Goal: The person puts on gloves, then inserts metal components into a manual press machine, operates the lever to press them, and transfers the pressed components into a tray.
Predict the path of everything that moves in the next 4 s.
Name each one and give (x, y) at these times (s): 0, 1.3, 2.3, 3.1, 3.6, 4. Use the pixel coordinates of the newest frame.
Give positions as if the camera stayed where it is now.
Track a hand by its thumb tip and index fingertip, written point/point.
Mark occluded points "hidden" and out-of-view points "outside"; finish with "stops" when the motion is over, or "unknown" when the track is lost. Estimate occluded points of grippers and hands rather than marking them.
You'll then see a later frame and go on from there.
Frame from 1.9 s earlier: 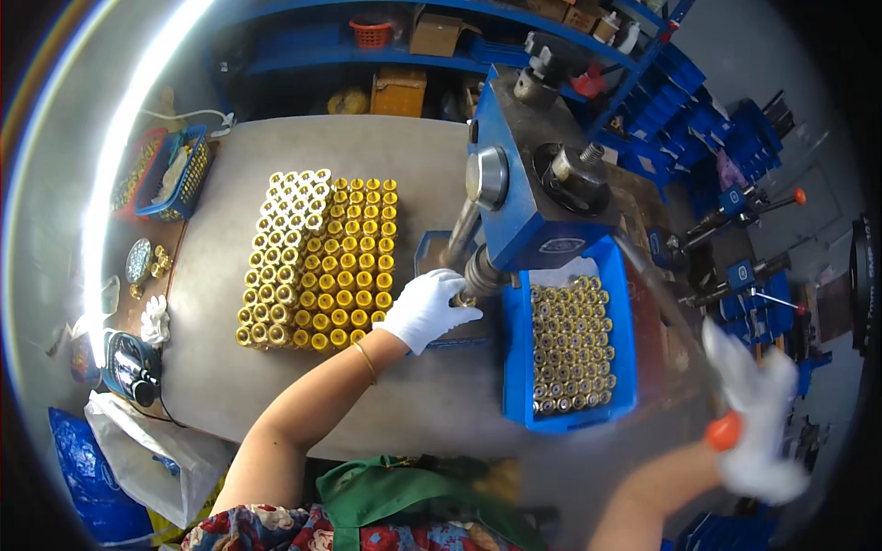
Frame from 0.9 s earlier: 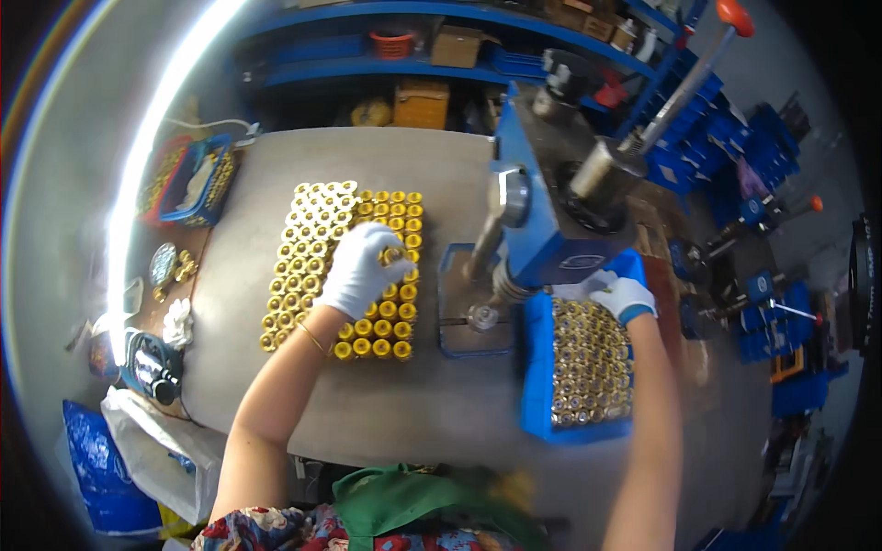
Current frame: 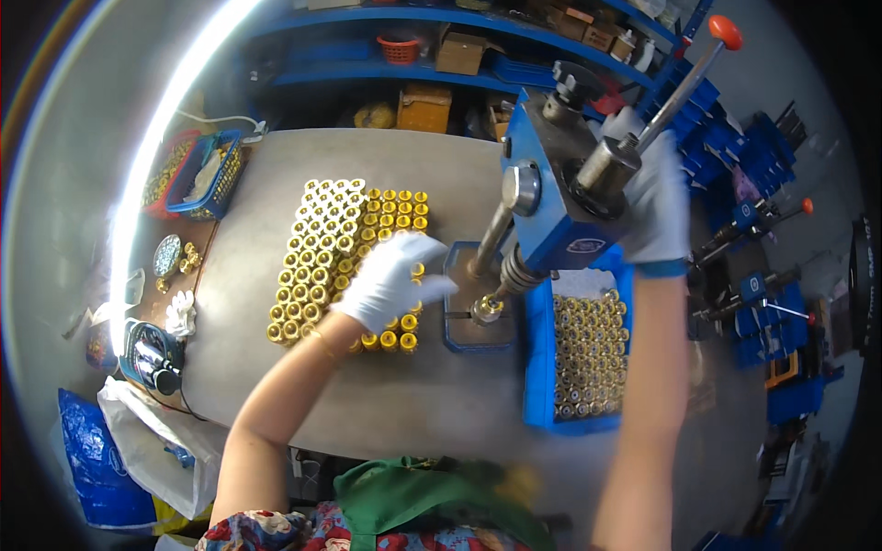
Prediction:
steel press lever with orange knob: (682, 91) (682, 91) (682, 91) (707, 312) (676, 90) (676, 90)
round brass fitting: (489, 306) (423, 264) hidden hidden hidden hidden
round brass fitting: hidden hidden (489, 303) (498, 303) (402, 272) (325, 273)
left hand: (447, 291)/(440, 249) (433, 275)/(424, 259) (443, 303)/(436, 260) (508, 319)/(498, 296) (419, 284)/(411, 265) (340, 287)/(333, 268)
right hand: (663, 131)/(618, 120) (605, 268)/(615, 263) (666, 120)/(612, 112) (819, 325)/(762, 221) (548, 289)/(559, 289) (555, 280)/(559, 274)

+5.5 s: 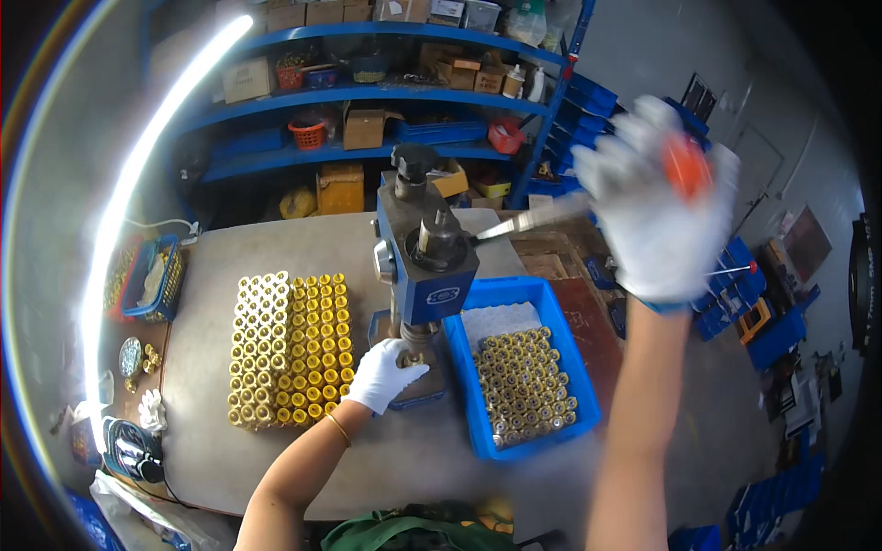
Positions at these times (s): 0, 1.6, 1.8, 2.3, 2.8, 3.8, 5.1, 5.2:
steel press lever with orange knob: (572, 207) (483, 155) (579, 302) (504, 323) (481, 147) stops
round brass fitting: hidden (407, 359) (406, 359) (395, 359) (336, 349) hidden hidden hidden
round brass fitting: hidden hidden hidden hidden hidden (401, 360) (300, 363) (284, 370)
left hand: (425, 369)/(409, 353) (356, 376)/(345, 339) (413, 373)/(401, 352) (415, 371)/(401, 353) (358, 357)/(344, 343) (341, 381)/(324, 338) (323, 371)/(310, 352) (299, 379)/(286, 359)
right hand: (724, 153)/(652, 113) (528, 138)/(465, 136) (748, 259)/(679, 266) (556, 385)/(537, 318) (489, 308)/(499, 302) (490, 214)/(466, 205) (506, 326)/(519, 319) (512, 337)/(529, 334)

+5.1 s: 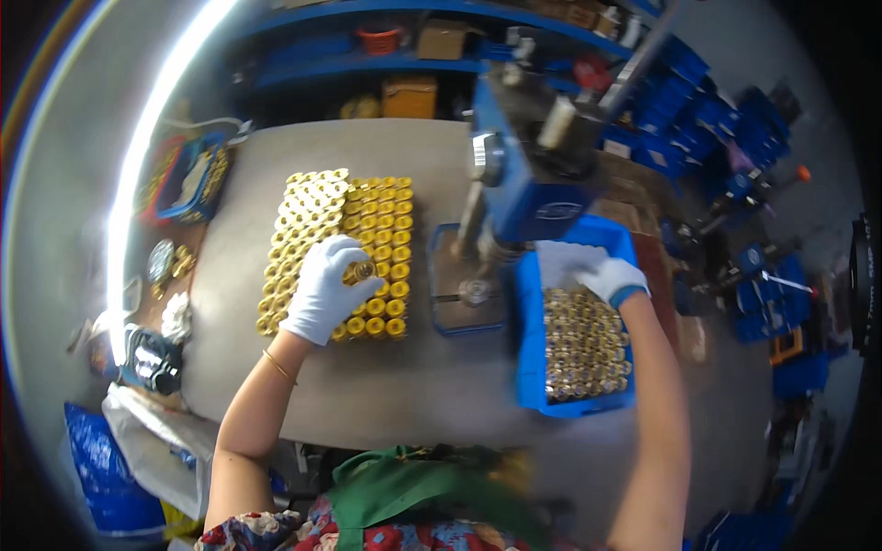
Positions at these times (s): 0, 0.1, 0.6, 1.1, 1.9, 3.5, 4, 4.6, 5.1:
steel press lever with orange knob: (639, 58) (639, 58) (639, 58) (639, 58) (700, 284) (617, 73) (591, 280) (633, 82) (661, 61)
round brass fitting: (360, 271) (340, 276) hidden hidden hidden hidden hidden hidden hidden
round brass fitting: hidden hidden (533, 275) (481, 288) (496, 288) hidden hidden hidden hidden
round brass fitting: hidden hidden hidden hidden hidden (479, 293) (469, 290) (474, 284) (362, 182)
left hand: (384, 283)/(374, 260) (355, 288)/(344, 264) (329, 342)/(325, 312) (451, 309)/(445, 263) (507, 302)/(496, 280) (451, 287)/(452, 251) (477, 304)/(470, 286) (486, 296)/(479, 272) (371, 191)/(364, 173)
right hand: (587, 274)/(600, 270) (589, 287)/(605, 288) (534, 280)/(541, 263) (611, 108)/(578, 105) unknown

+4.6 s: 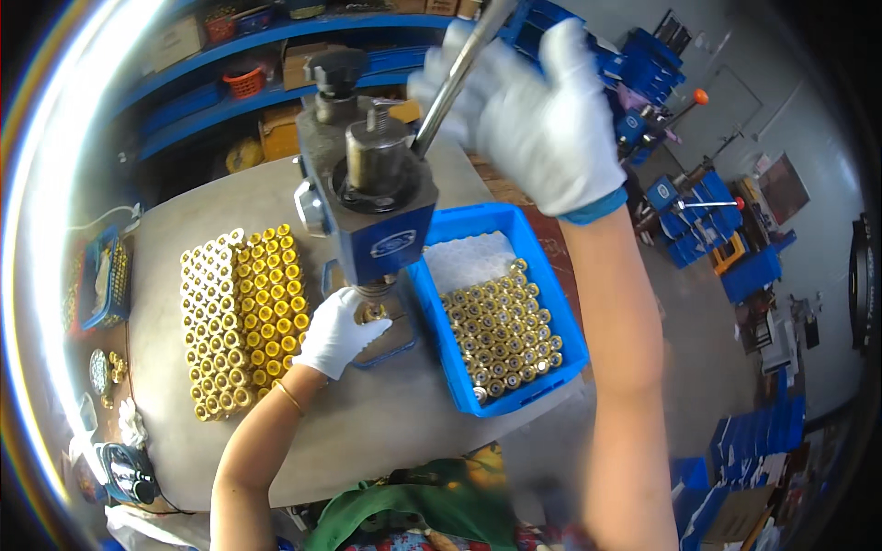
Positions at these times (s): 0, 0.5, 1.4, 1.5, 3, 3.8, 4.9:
steel press lever with orange knob: (462, 66) (486, 32) stops
round brass fitting: (372, 313) (244, 243) hidden hidden hidden hidden hidden
round brass fitting: hidden hidden (392, 314) (380, 314) (247, 256) hidden hidden
round brass fitting: hidden hidden hidden hidden hidden (384, 312) (359, 306)
left hand: (387, 321)/(373, 300) (255, 249)/(244, 233) (386, 330)/(373, 293) (390, 329)/(377, 298) (257, 264)/(245, 251) (396, 324)/(383, 295) (372, 316)/(357, 298)
right hand: (569, 50)/(472, 43) (517, 260)/(537, 262) (415, 297)/(413, 282) (434, 122)/(412, 129) (464, 306)/(464, 293) (482, 80)/(435, 91) (462, 167)/(452, 184)

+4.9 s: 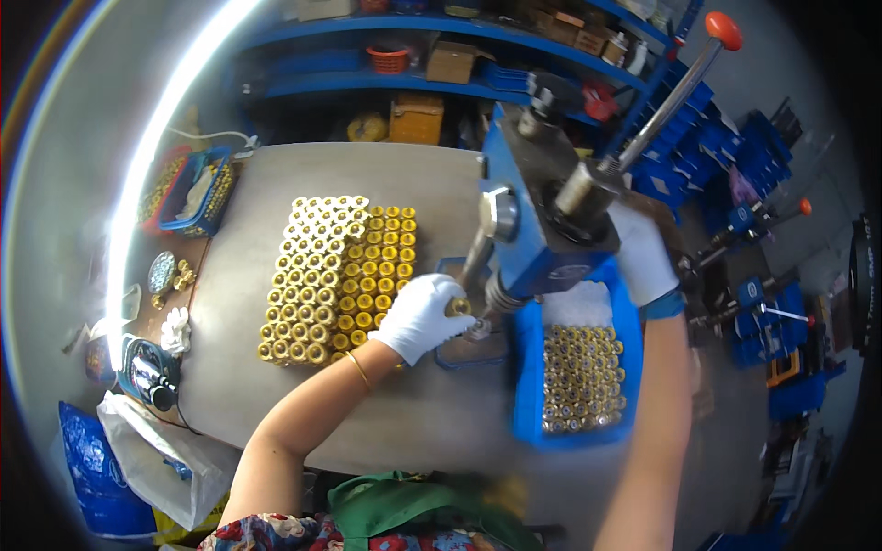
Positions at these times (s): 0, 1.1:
right hand: (597, 211)/(583, 224) (634, 158)/(589, 157)

